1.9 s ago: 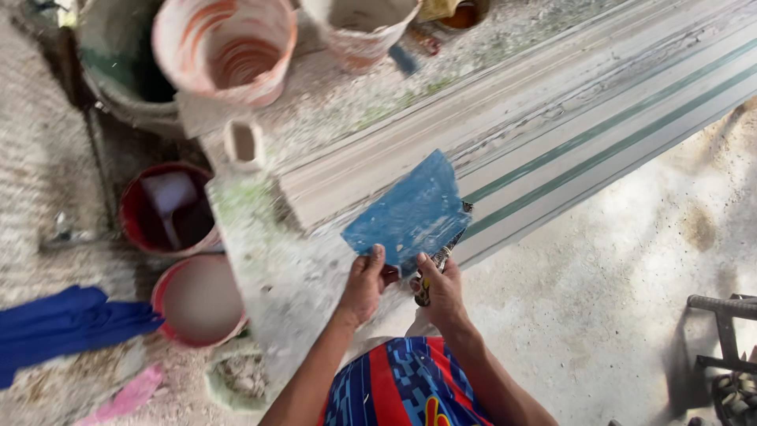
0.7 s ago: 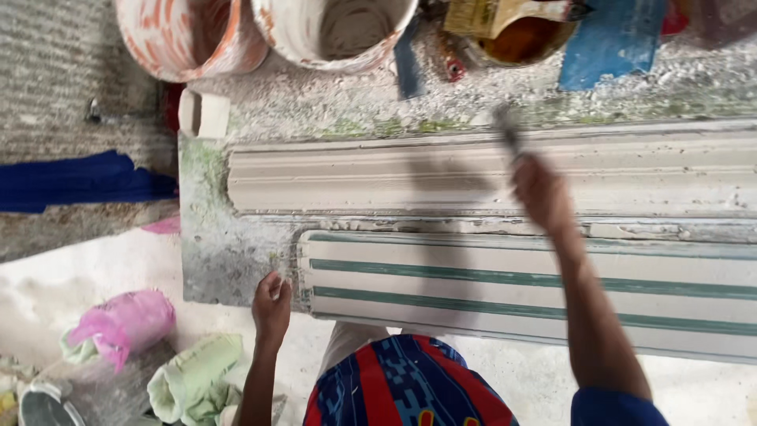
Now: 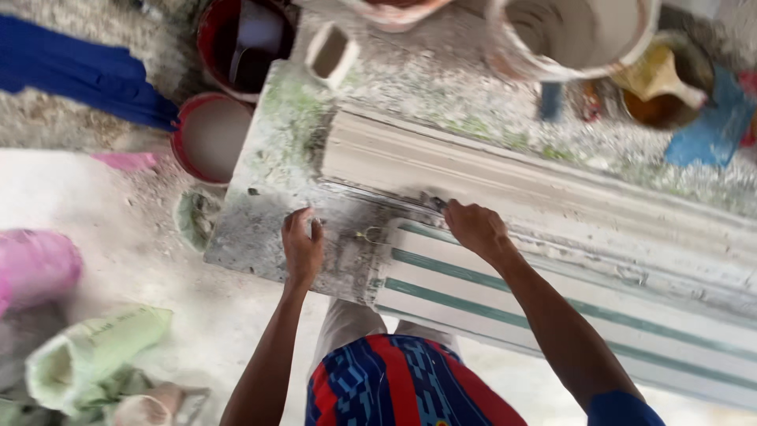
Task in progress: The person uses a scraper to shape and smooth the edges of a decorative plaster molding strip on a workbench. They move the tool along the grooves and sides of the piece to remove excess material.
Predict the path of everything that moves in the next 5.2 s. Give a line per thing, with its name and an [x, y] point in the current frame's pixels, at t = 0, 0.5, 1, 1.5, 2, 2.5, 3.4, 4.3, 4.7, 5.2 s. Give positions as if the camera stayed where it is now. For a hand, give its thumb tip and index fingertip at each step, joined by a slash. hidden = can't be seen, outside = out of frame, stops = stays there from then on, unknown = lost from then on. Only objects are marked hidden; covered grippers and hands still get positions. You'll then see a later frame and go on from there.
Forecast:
metal putty knife with black and yellow handle: [441, 207] [398, 196] [400, 197] [380, 199] [325, 180] [353, 194] [404, 187] [363, 238] [317, 188] [404, 215]
left hand: [312, 226]/[311, 212] [310, 214]/[295, 199] [315, 221]/[292, 211] [320, 219]/[301, 207] [312, 223]/[297, 208] [323, 222]/[299, 211] [325, 220]/[304, 204] [318, 172]/[317, 154] [374, 147]/[391, 126] [381, 162]/[392, 137]
right hand: [450, 221]/[458, 225] [411, 225]/[415, 219] [409, 211]/[425, 214] [364, 202]/[407, 193] [341, 187]/[327, 173] [381, 207]/[363, 196] [405, 202]/[422, 191] [374, 230]/[373, 233] [336, 183]/[347, 195] [443, 209]/[432, 207]

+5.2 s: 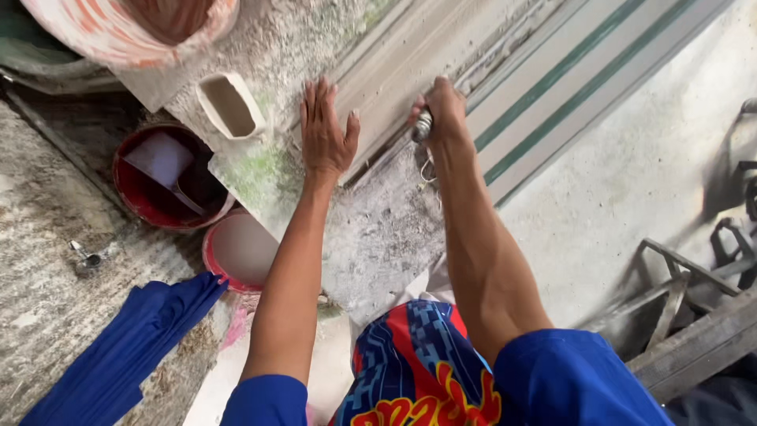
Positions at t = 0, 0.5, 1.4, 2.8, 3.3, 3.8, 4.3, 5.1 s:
metal putty knife with black and yellow handle: [423, 122] [368, 174] [374, 170] [505, 40] [519, 16] outside [375, 167] [381, 149]
left hand: [357, 114]/[337, 85] [356, 112]/[338, 84] [348, 117]/[332, 92] [351, 121]/[331, 99] [346, 120]/[326, 97] [359, 117]/[336, 98] [342, 123]/[324, 99] [343, 126]/[324, 105]
right hand: [444, 75]/[433, 87] [396, 124]/[389, 133] [368, 144]/[370, 146] outside outside outside [416, 139]/[396, 143] [439, 120]/[436, 115]

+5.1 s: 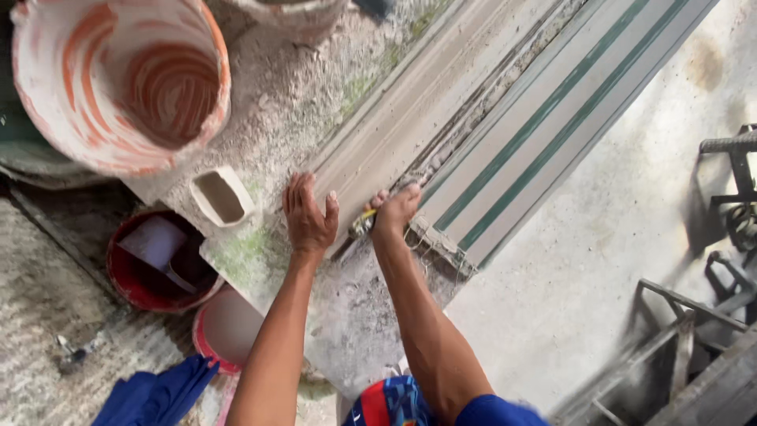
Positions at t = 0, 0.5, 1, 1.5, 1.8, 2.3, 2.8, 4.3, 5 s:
metal putty knife with black and yellow handle: [370, 217] [452, 122] [478, 84] [424, 141] [447, 121] [385, 196] [344, 245] [398, 189] [464, 114]
right hand: [421, 187]/[418, 182] [492, 106]/[482, 103] [532, 67]/[523, 66] [479, 114]/[471, 114] [503, 98]/[497, 97] [421, 187]/[406, 188] [371, 223]/[380, 221] [399, 169]/[407, 171] [476, 86]/[466, 95]

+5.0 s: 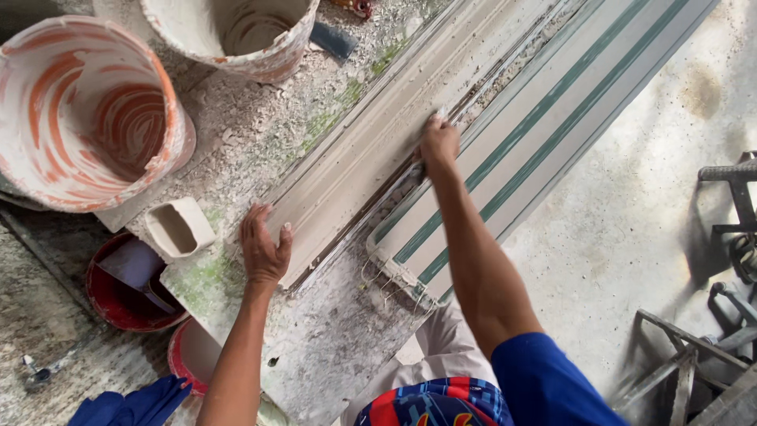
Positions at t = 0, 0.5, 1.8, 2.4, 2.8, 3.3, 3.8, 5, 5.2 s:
metal putty knife with black and yellow handle: [426, 149] [567, 6] outside [523, 44] outside outside outside outside outside
left hand: [285, 231]/[270, 212] [304, 221]/[285, 203] [419, 119]/[387, 103] [501, 33]/[473, 4] [500, 30]/[475, 2] [494, 27]/[474, 1] [491, 27]/[462, 9] outside outside
right hand: [436, 123]/[428, 130] outside outside [528, 17]/[515, 38] outside outside outside outside outside

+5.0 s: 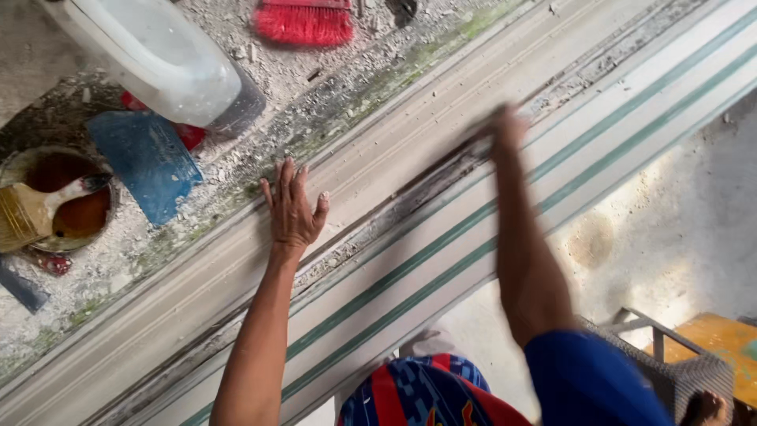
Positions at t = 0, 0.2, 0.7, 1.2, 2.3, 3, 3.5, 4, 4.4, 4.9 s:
metal putty knife with black and yellow handle: [492, 135] [391, 208] [661, 8] [529, 100] outside outside outside outside outside outside
left hand: [329, 202]/[307, 174] [323, 203]/[298, 177] [329, 197]/[302, 181] [461, 106]/[442, 76] [459, 103]/[431, 91] [598, 13]/outside [602, 10]/outside [607, 10]/outside [603, 11]/outside [608, 7]/outside
right hand: [480, 146]/[479, 129] [406, 179]/[409, 185] outside [554, 70]/[540, 85] outside outside outside outside outside outside

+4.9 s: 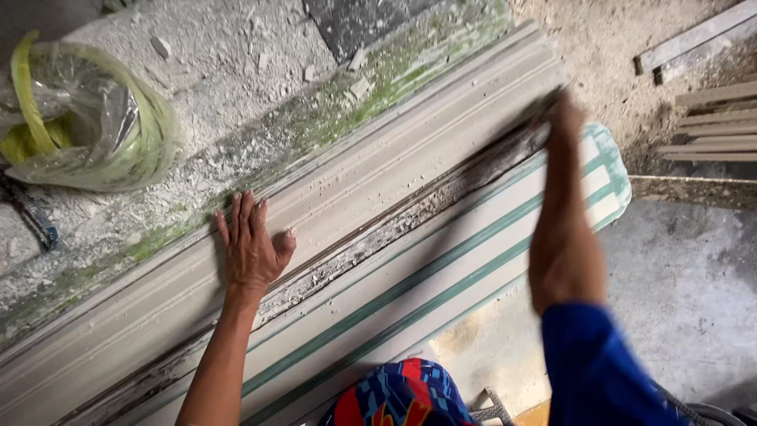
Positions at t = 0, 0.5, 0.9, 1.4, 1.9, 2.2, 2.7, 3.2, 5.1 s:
metal putty knife with black and yellow handle: [556, 116] [572, 117] [542, 190] [463, 186] [614, 104] [569, 120] [557, 14] outside [626, 267]
left hand: [295, 240]/[267, 207] [296, 239]/[268, 208] [290, 235]/[262, 203] [286, 234]/[256, 207] [282, 239]/[259, 219] [275, 236]/[249, 215] [275, 240]/[252, 217] [274, 240]/[250, 215] [450, 179]/[447, 149]
right hand: [529, 126]/[545, 118] [543, 127]/[561, 110] [542, 174]/[541, 167] [455, 204]/[446, 197] [633, 116]/[644, 125] [576, 130]/[549, 125] outside/[559, 32] outside [627, 271]/[608, 267]

